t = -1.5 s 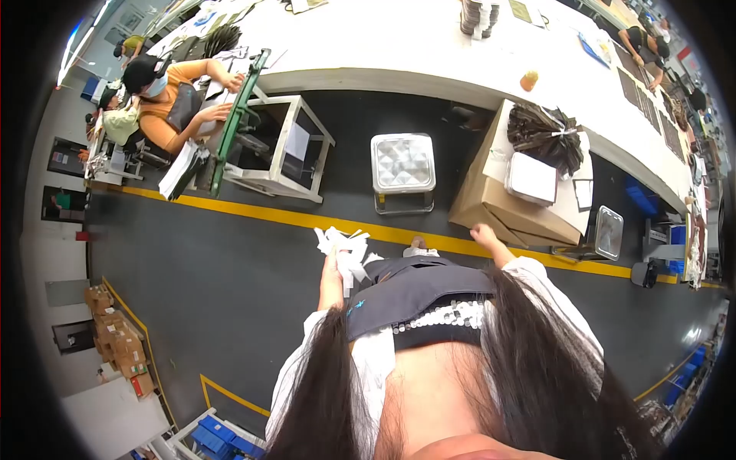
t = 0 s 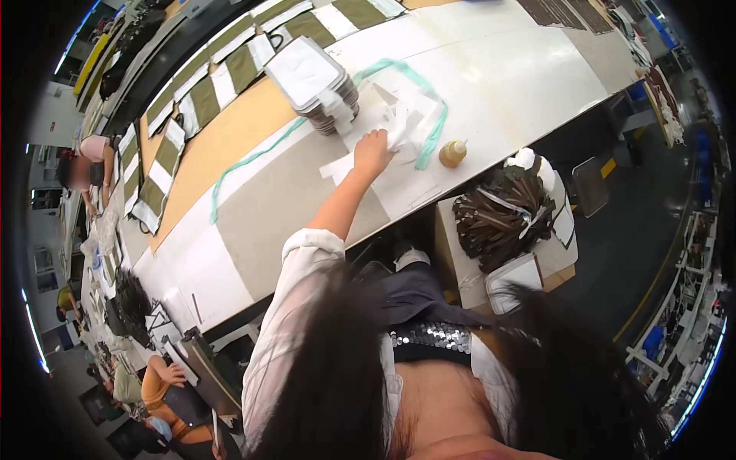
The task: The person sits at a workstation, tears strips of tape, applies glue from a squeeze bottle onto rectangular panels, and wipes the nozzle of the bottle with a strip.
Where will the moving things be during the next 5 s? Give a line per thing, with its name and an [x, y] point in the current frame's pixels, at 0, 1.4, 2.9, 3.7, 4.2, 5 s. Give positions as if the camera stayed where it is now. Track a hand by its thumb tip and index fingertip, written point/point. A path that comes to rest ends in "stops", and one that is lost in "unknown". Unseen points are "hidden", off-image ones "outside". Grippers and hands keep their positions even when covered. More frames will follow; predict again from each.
bunch of white tape strips: [397, 130] [379, 174] [346, 192] [343, 194] [344, 197] [325, 224]
left hand: [396, 155]/[385, 135] [333, 221]/[325, 204] [330, 190]/[333, 186] [334, 191]/[340, 189] [329, 189]/[333, 182] [337, 200]/[344, 192]
right hand: [470, 241]/[471, 242] [417, 230]/[414, 225] [364, 182]/[362, 181] [375, 170]/[374, 168] [388, 170]/[388, 166] [351, 189]/[350, 185]

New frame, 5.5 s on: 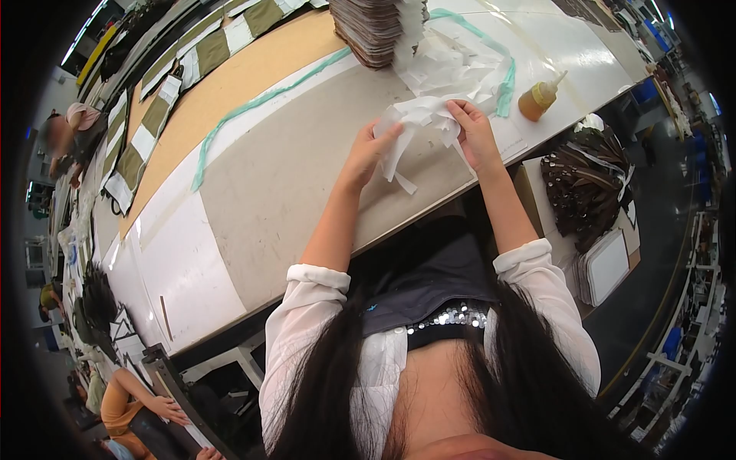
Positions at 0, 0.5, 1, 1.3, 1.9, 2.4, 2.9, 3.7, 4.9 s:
bunch of white tape strips: [421, 120] [422, 119] [416, 114] [445, 68] stops
left hand: [400, 126]/[403, 124] [397, 123]/[396, 118] [373, 111]/[373, 106] [382, 118]/[385, 110] [378, 112]/[387, 100] [385, 125]/[391, 119] [350, 119]/[352, 111] [361, 117]/[363, 111] [359, 103]/[366, 108]
right hand: [451, 105]/[445, 103] [455, 106]/[449, 104] [456, 107]/[452, 107] [395, 127]/[396, 123] [416, 90]/[418, 82] [411, 134]/[415, 125] [389, 162]/[387, 143] [438, 23]/[445, 15] [409, 114]/[401, 110]

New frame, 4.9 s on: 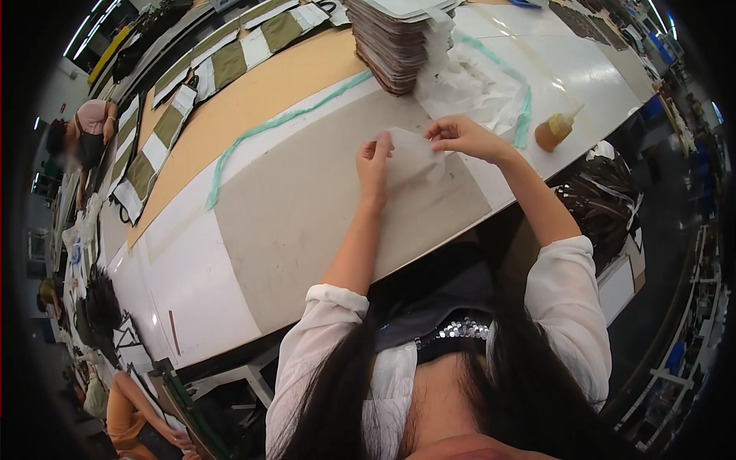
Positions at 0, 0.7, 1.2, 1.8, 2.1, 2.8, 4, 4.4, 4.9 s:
right hand: [434, 147]/[425, 142] [471, 117]/[461, 108] [480, 17]/[473, 10] [498, 103]/[496, 98] [504, 89]/[505, 89] [460, 35]/[459, 30] [502, 99]/[499, 86] [503, 124]/[503, 121] [488, 107]/[486, 111]

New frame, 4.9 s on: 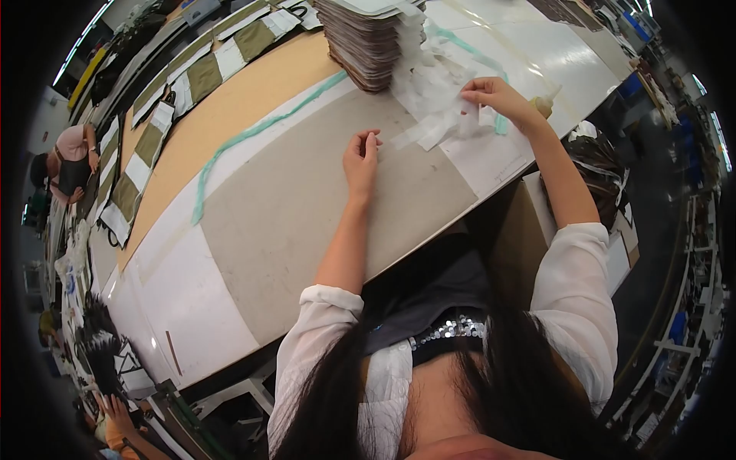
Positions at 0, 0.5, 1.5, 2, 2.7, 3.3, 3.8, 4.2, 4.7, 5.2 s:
right hand: [466, 96]/[463, 100] [433, 23]/[438, 22] [458, 47]/[460, 50] [461, 40]/[456, 42] [477, 99]/[470, 90] [463, 101]/[456, 95] [457, 157]/[459, 156] [486, 98]/[491, 97] [489, 60]/[490, 62] [456, 31]/[457, 25]

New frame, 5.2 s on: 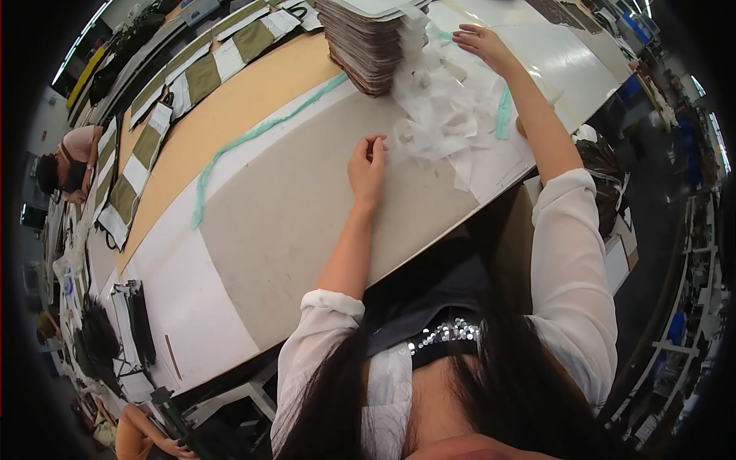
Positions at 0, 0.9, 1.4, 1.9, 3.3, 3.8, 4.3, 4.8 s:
single white tape strip: hidden hidden hidden hidden [373, 154] [364, 151] [245, 312] [305, 386]
left hand: [379, 142]/[384, 139] [375, 143]/[381, 140] [377, 141]/[383, 138] [378, 142]/[383, 139] [359, 134]/[352, 126] [354, 149]/[346, 131] [248, 321]/[234, 310] [299, 387]/[287, 378]
right hand: [459, 34]/[460, 28] [481, 136]/[481, 127] [511, 129]/[505, 117] [513, 127]/[497, 110] [379, 208]/[380, 201] [376, 225]/[373, 221] [381, 220]/[376, 215] [311, 392]/[309, 390]

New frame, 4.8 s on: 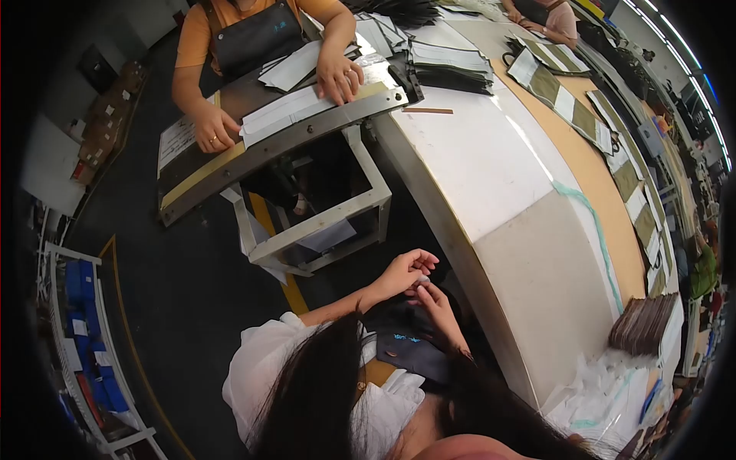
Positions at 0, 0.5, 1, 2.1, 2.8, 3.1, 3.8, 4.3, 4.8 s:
single white tape strip: [422, 281] [426, 284] [427, 282] [470, 268] [450, 273] [440, 276] [443, 280] [445, 276] [456, 275]
left hand: [421, 274]/[435, 263] [403, 293]/[421, 279] [414, 289]/[412, 284] [426, 262]/[421, 261] [425, 264]/[421, 265] [431, 272]/[428, 271] [435, 274]/[432, 272] [438, 268]/[436, 269] [458, 271]/[456, 267]
right hand: [420, 288]/[411, 281] [430, 277]/[422, 277] [440, 278]/[434, 269] [513, 273]/[519, 261] [470, 277]/[478, 263] [441, 279]/[444, 274] [454, 275]/[454, 272] [480, 275]/[477, 271] [477, 279]/[475, 273]

